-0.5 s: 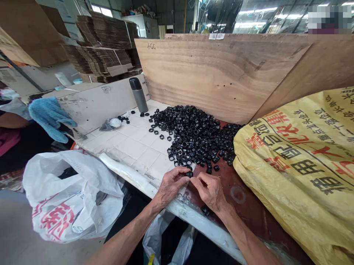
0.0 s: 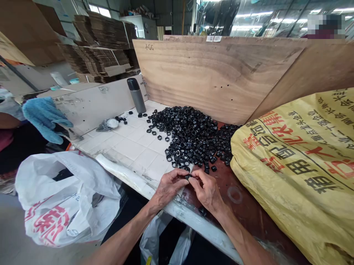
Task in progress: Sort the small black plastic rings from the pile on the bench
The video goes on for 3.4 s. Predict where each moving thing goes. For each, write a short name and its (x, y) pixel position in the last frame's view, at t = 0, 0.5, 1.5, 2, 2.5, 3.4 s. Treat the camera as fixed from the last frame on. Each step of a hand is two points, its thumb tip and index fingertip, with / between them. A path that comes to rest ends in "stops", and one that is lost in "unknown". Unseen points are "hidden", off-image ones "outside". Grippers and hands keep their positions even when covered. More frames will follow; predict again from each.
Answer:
right hand: (192, 177)/(191, 179) (191, 179)/(191, 180) (194, 177)/(191, 173) (193, 178)/(192, 173) (193, 176)/(193, 171) (192, 177)/(192, 174)

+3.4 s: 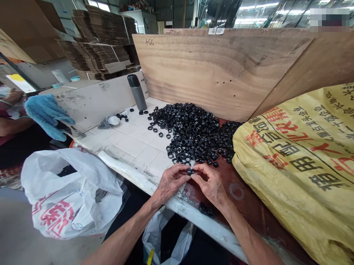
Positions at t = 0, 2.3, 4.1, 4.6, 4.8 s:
left hand: (192, 177)/(192, 169) (190, 178)/(190, 169) (192, 182)/(194, 173) (188, 169)/(189, 161) (189, 170)/(191, 165)

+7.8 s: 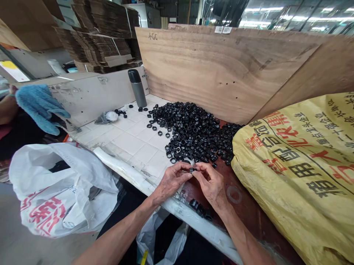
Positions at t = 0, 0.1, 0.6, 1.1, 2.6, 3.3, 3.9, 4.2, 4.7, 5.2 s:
small black plastic ring: (192, 169) (192, 170) (191, 172) (192, 169) (197, 184) hidden hidden hidden hidden hidden
small black plastic ring: hidden hidden hidden hidden hidden (187, 166) (194, 170) stops
left hand: (193, 174)/(193, 168) (193, 175)/(194, 170) (194, 175)/(195, 171) (192, 172)/(192, 168) (196, 183)/(199, 182) (191, 171)/(186, 172) (195, 175)/(191, 167) stops
right hand: (195, 172)/(196, 166) (195, 172)/(195, 167) (197, 171)/(196, 178) (195, 173)/(196, 179) (200, 170)/(204, 184) (201, 171)/(201, 170) (197, 172)/(197, 168) (197, 172)/(194, 170) (199, 171)/(195, 172) (197, 172)/(197, 178)

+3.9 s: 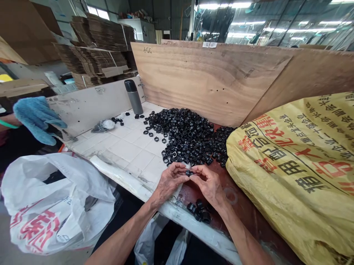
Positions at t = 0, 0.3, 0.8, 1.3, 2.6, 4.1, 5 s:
left hand: (190, 177)/(186, 170) (191, 179)/(188, 172) (191, 178)/(188, 172) (190, 177)/(187, 171) (190, 183)/(191, 180) (184, 173)/(183, 168) (186, 174)/(185, 168)
right hand: (192, 175)/(192, 171) (192, 175)/(190, 174) (194, 173)/(190, 175) (192, 175)/(192, 181) (190, 178)/(191, 181) (193, 173)/(193, 169) (193, 174)/(190, 171)

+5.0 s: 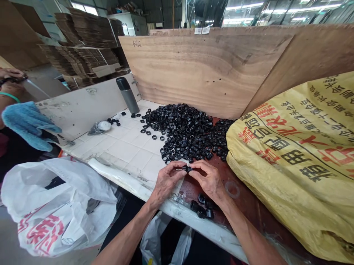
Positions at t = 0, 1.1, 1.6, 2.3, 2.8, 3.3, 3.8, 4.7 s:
right hand: (192, 171)/(189, 167) (191, 173)/(188, 168) (191, 172)/(189, 169) (190, 172)/(189, 170) (191, 171)/(190, 170) (190, 172)/(192, 179) (190, 173)/(189, 172) (193, 168)/(189, 166)

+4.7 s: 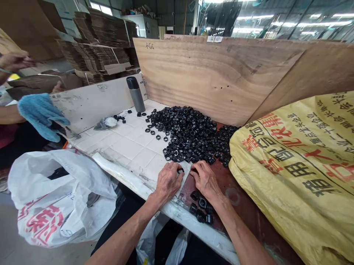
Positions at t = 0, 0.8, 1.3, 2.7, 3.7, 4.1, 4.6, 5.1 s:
left hand: (181, 172)/(181, 170) (185, 177)/(184, 168) (186, 177)/(187, 170) (187, 176)/(187, 170) (188, 162)/(188, 163) (180, 167)/(181, 164) (185, 172)/(187, 166) (189, 173)/(189, 165)

